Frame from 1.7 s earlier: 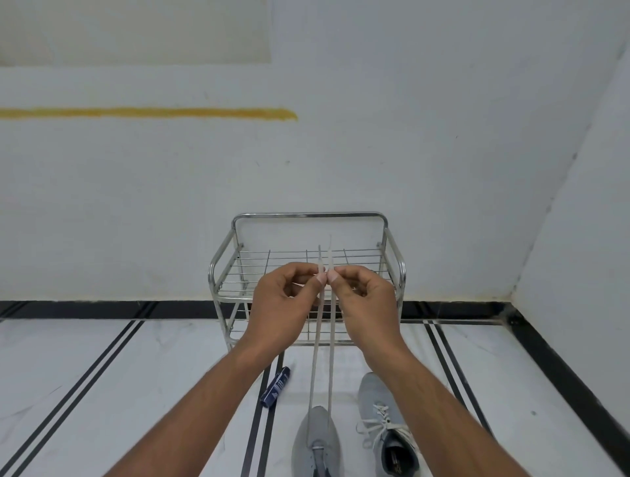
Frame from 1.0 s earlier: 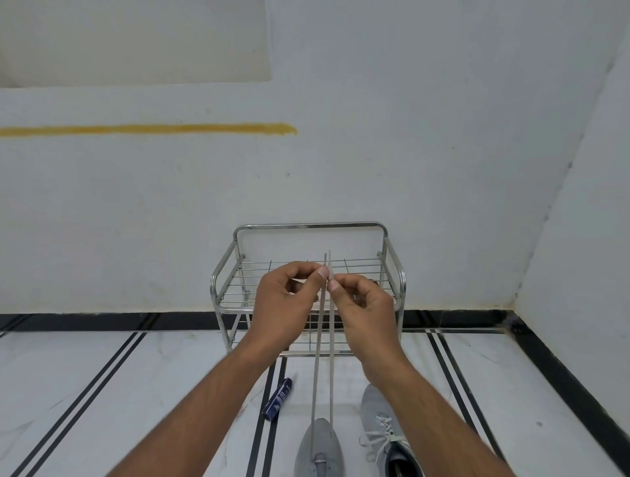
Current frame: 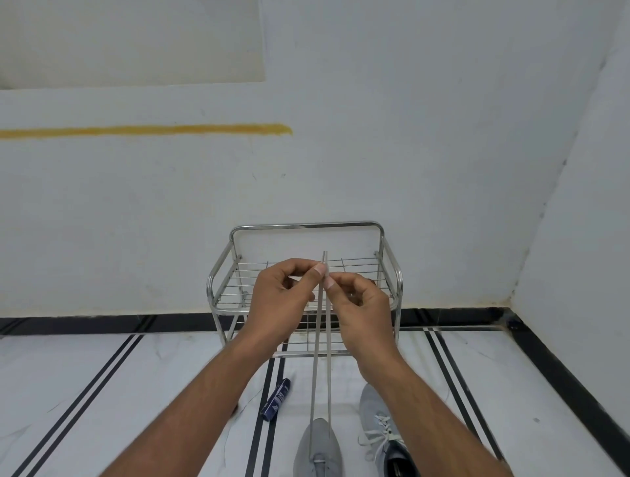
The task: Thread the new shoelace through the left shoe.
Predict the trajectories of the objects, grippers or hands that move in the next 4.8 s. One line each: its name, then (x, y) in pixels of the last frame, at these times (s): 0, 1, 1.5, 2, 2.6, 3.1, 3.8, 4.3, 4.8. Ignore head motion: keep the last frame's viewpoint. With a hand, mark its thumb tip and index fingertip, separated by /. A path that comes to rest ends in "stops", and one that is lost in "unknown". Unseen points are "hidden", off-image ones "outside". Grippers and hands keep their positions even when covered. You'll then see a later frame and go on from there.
grey sneaker: (318, 452) outside outside outside outside outside outside stops
white shoelace: (323, 334) (316, 450) (312, 460) (313, 459) (317, 461) (307, 459) (307, 452) (305, 450) (302, 458)
left hand: (320, 264)/(323, 266) outside/(308, 452) (299, 475)/(302, 472) (299, 476)/(303, 472) (304, 468)/(307, 465) (281, 442)/(282, 447) (288, 453)/(289, 457) (296, 445)/(292, 450) (301, 467)/(293, 465)
right hand: (330, 274)/(329, 275) (327, 444)/(324, 448) (318, 471)/(314, 474) (314, 472)/outside outside/(340, 467) outside outside stops

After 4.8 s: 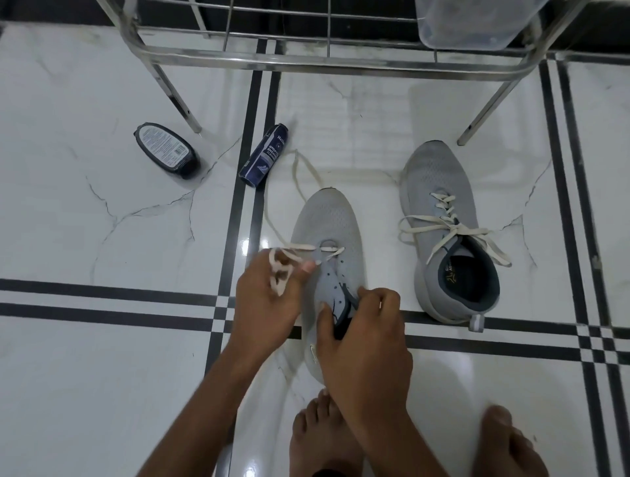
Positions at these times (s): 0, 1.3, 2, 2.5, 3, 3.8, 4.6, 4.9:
grey sneaker: (331, 278) (352, 294) (353, 297) (345, 288) (341, 289) (342, 286) (340, 282) (338, 279)
white shoelace: (310, 249) (333, 246) (347, 253) (337, 261) (338, 263) (335, 254) (334, 250) (332, 247)
left hand: (307, 262)/(295, 256) (345, 274)/(351, 266) (352, 271)/(346, 255) (355, 288)/(321, 239) (348, 298)/(318, 259) (338, 296)/(318, 276) (332, 292)/(316, 274) (327, 289)/(314, 271)
right hand: (324, 307)/(358, 302) (380, 280)/(370, 280) (383, 269)/(367, 273) (383, 260)/(371, 268) (383, 254)/(374, 265) (379, 251)/(374, 263) (374, 244)/(365, 262) (372, 244)/(365, 256)

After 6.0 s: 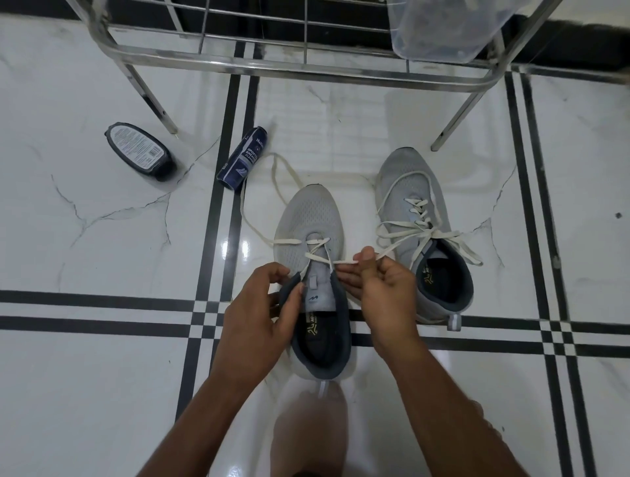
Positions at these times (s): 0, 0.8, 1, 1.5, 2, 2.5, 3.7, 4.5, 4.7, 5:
left hand: (300, 290)/(292, 275) (330, 285)/(338, 298) (347, 341)/(339, 349) (311, 337)/(311, 319) (332, 312)/(337, 329) (295, 280)/(297, 268) (298, 276)/(304, 278) (262, 255)/(276, 263) (305, 273)/(304, 278) (303, 274)/(306, 272)
right hand: (367, 250)/(348, 266) (360, 263)/(334, 276) (358, 234)/(336, 248) (341, 286)/(334, 276) (335, 299)/(323, 312) (329, 265)/(318, 275) (330, 291)/(340, 267) (306, 322)/(369, 289) (304, 322)/(373, 287) (305, 321)/(373, 286)

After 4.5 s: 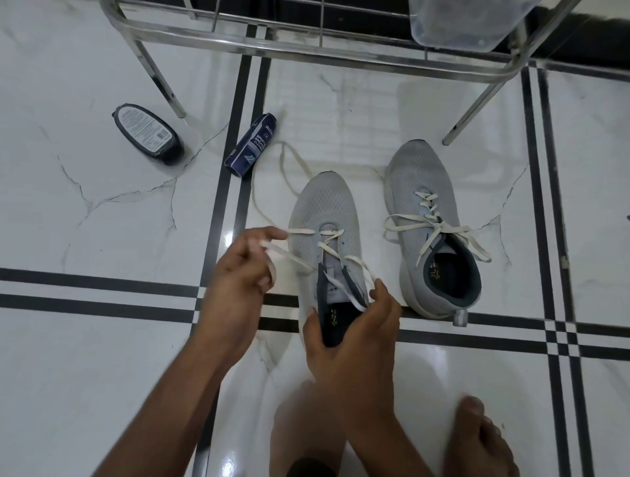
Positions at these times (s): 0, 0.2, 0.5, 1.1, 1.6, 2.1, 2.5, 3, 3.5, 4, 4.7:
grey sneaker: (329, 268) (330, 268) (330, 267) (332, 269) (331, 266) (335, 264) (334, 268) (341, 253) (344, 251) (340, 251) (332, 262)
left hand: (270, 242)/(284, 251) (312, 262)/(311, 267) (310, 263)/(313, 261) (289, 243)/(295, 255) (287, 254)/(289, 256) (317, 255)/(307, 249) (285, 265)/(305, 264) (345, 277)/(345, 271) (346, 277)/(337, 284) (336, 278)/(335, 280) (307, 297)/(294, 287)
right hand: (311, 311)/(375, 281) (309, 312)/(380, 279) (310, 311)/(380, 279) (313, 308)/(379, 279) (316, 306)/(361, 268) (313, 306)/(360, 267) (347, 291)/(360, 266) (375, 276)/(367, 273) (368, 276)/(360, 271) (366, 271)/(356, 273) (363, 262)/(352, 273)

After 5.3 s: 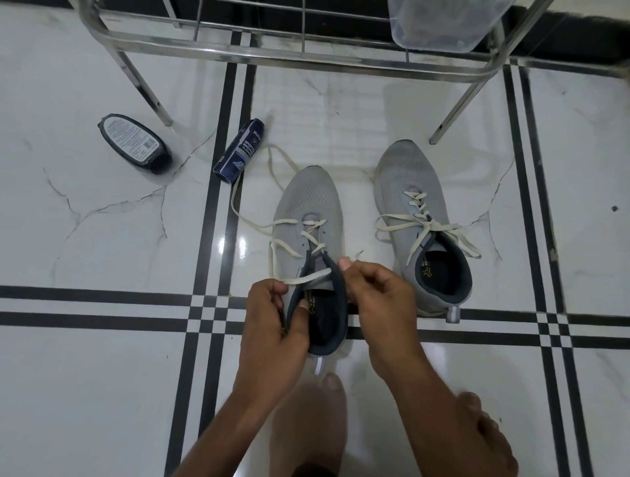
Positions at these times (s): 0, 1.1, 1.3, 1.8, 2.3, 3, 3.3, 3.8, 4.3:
grey sneaker: (311, 261) (313, 263) (317, 263) (315, 264) (313, 268) (310, 275) stops
white shoelace: (312, 237) (316, 240) (318, 239) (319, 242) (303, 232) (287, 209) (293, 210) (269, 218) (257, 239)
left hand: (301, 303)/(290, 290) (298, 306)/(291, 289) (299, 306)/(290, 287) (300, 307)/(293, 289) (276, 252)/(278, 247) (251, 211)/(249, 232) (281, 215)/(278, 231) (242, 207)/(255, 176) (231, 231)/(227, 197)
right hand: (350, 260)/(345, 267) (361, 253)/(350, 269) (344, 260)/(339, 265) (385, 252)/(369, 265) (320, 280)/(338, 263) (331, 213)/(325, 212) (298, 212)/(294, 218) (288, 197)/(261, 228) (304, 256)/(297, 254)

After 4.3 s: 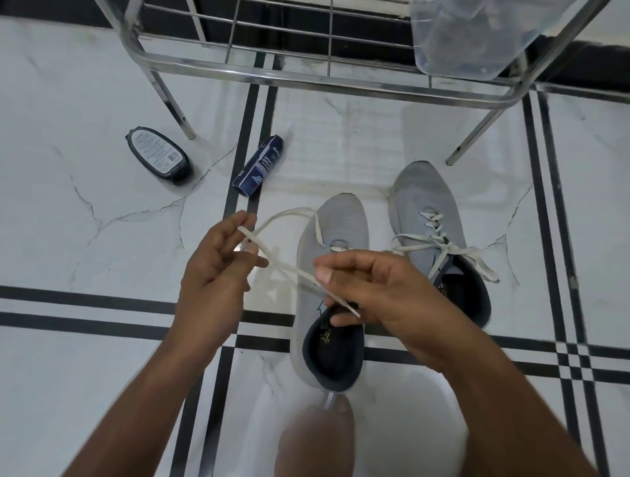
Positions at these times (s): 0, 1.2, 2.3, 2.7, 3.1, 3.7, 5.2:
grey sneaker: (329, 297) (329, 297) (316, 303) (322, 303) (332, 305) (322, 307) (322, 303)
white shoelace: (276, 256) (305, 238) (280, 230) (283, 233) (293, 233) (282, 239) (273, 245)
left hand: (250, 246)/(248, 213) (306, 280)/(295, 219) (309, 268)/(313, 264) (316, 271)/(323, 262) (327, 273)/(325, 271) (315, 269)/(318, 272) (312, 272)/(316, 267)
right hand: (323, 276)/(314, 272) (319, 266)/(322, 263) (323, 270)/(337, 285) (332, 266)/(336, 290) (349, 266)/(348, 288) (337, 271)/(330, 279) (329, 264)/(324, 262)

